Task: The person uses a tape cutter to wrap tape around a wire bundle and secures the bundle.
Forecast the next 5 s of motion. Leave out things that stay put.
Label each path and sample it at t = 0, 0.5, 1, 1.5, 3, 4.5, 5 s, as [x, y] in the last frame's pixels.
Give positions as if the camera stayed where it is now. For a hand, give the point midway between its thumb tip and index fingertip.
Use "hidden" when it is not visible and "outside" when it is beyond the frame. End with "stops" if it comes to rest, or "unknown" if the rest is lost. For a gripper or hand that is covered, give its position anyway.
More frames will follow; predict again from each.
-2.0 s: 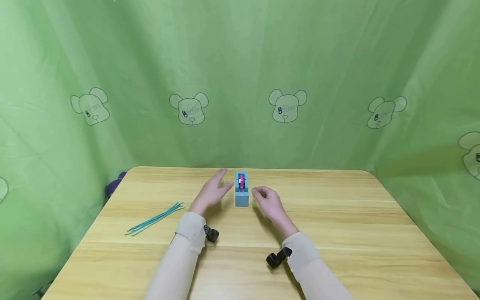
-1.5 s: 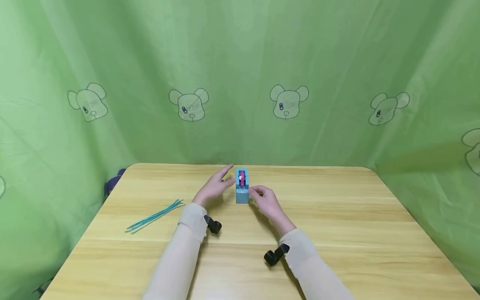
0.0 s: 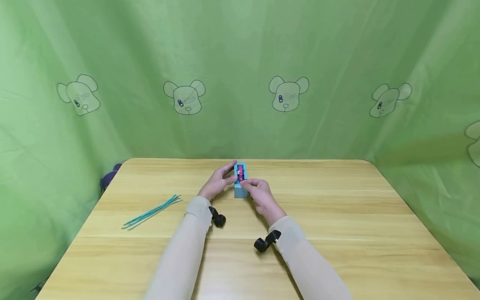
clear tape strip: hidden hidden [241, 182] [242, 184] [242, 195] [242, 203] [243, 203]
right hand: [252, 182] [252, 181] [253, 183] [254, 186] [255, 204] [255, 216] [256, 217]

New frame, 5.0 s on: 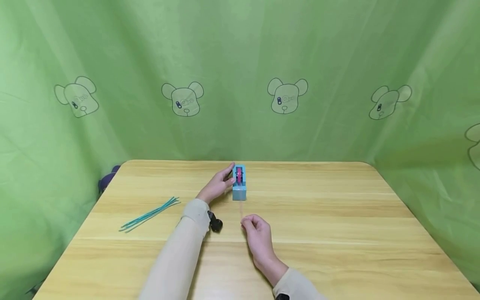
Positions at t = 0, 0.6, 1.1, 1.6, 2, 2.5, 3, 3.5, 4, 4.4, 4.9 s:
left hand: [247, 169] [246, 170] [243, 171] [235, 173] [225, 175] [211, 179] [195, 183] [181, 189] [168, 195] [163, 202] [162, 209]

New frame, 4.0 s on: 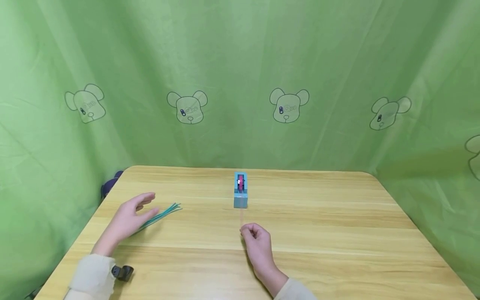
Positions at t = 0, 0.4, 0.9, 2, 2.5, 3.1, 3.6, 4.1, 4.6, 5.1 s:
left hand: [170, 200] [165, 207] [163, 214] [165, 220] [164, 220] [164, 222] [164, 222] [164, 222] [165, 220] [165, 216]

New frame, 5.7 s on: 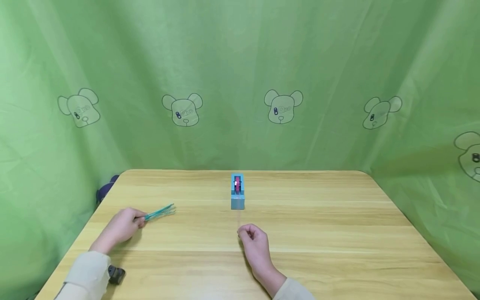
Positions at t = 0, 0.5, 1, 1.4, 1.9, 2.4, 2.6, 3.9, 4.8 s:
teal wire bundle: [148, 217] [151, 215] [157, 215] [162, 216] [170, 215] [180, 215] [186, 213] [207, 218] [223, 219]
left hand: [159, 217] [164, 218] [170, 217] [174, 219] [181, 219] [191, 218] [196, 218] [218, 221] [232, 222]

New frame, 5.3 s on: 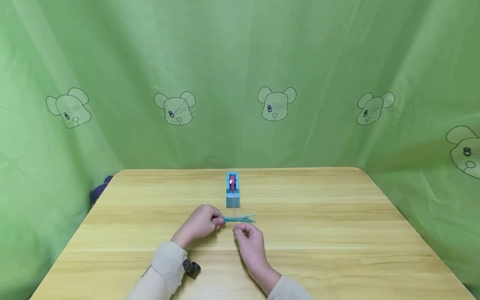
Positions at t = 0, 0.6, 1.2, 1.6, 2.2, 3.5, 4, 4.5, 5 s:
teal wire bundle: [226, 220] [232, 223] stops

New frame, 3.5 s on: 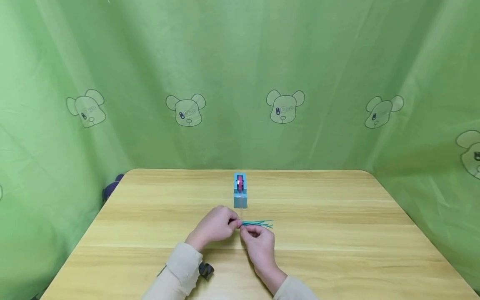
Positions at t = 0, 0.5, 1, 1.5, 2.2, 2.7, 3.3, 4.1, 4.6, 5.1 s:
right hand: [252, 227] [251, 226] [251, 228] [254, 231] [255, 218] [259, 199] [260, 198] [257, 217] [256, 223] [255, 223]

